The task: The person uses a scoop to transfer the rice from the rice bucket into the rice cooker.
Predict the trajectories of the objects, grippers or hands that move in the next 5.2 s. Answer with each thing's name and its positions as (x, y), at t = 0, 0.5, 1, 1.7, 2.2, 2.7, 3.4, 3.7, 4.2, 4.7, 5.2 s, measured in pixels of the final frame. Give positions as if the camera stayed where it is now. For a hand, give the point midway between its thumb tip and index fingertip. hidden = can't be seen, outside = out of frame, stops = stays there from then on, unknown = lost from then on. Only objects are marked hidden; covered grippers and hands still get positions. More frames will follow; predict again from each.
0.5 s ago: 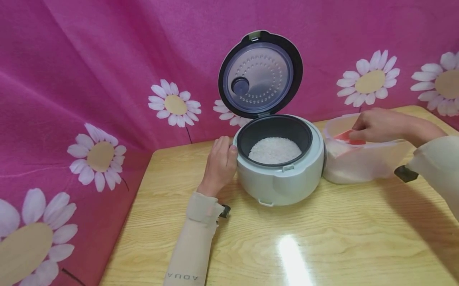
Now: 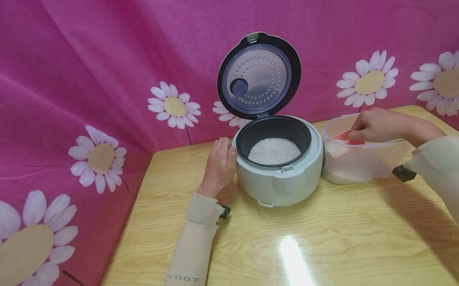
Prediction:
red plastic rice scoop: (346, 142) (346, 142) (346, 142) (348, 140) (347, 137) (352, 133) (357, 120) (340, 114) (313, 117) (297, 123) (285, 125)
right hand: (353, 139) (354, 139) (354, 139) (354, 138) (356, 132) (362, 128) (370, 117) (352, 114) (326, 116) (311, 119) (299, 121)

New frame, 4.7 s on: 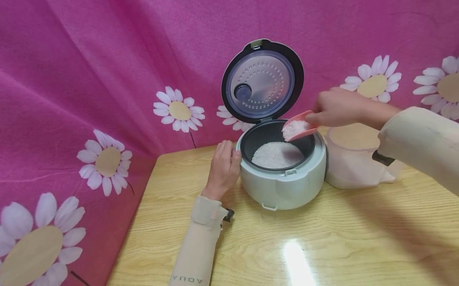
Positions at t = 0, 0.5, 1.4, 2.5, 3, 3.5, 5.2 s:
red plastic rice scoop: (300, 127) (288, 129) (305, 118) (368, 113) (375, 128) (376, 135) hidden
right hand: (314, 123) (302, 124) (321, 114) (388, 109) (393, 118) (386, 127) unknown

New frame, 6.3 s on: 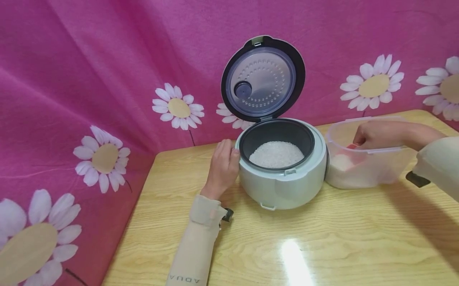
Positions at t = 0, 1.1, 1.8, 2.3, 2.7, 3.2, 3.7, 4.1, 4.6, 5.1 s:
red plastic rice scoop: (349, 157) (348, 155) (347, 153) (347, 150) (352, 142) (356, 137) (366, 129) (366, 119) (325, 115) (288, 127)
right hand: (356, 152) (353, 152) (353, 150) (355, 147) (360, 141) (368, 136) (376, 129) (382, 120) (339, 117) (303, 124)

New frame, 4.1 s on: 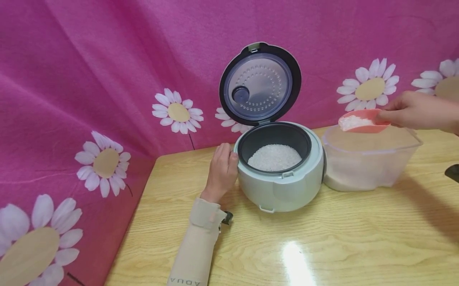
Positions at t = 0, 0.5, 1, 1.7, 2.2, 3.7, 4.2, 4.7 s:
red plastic rice scoop: (362, 122) (322, 118) (285, 130) (294, 118) (353, 117) hidden (364, 165) (352, 164)
right hand: (377, 123) (335, 120) (300, 127) (311, 115) (372, 114) unknown

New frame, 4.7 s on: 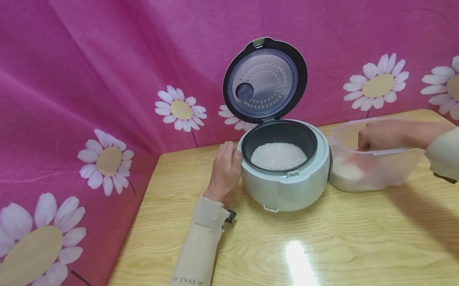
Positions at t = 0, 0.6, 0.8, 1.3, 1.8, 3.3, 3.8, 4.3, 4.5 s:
red plastic rice scoop: (359, 163) (353, 158) (353, 157) (351, 156) (351, 156) (362, 137) (369, 124) (339, 120) hidden
right hand: (365, 151) (358, 153) (357, 152) (356, 152) (356, 153) (376, 132) (384, 123) (355, 116) unknown

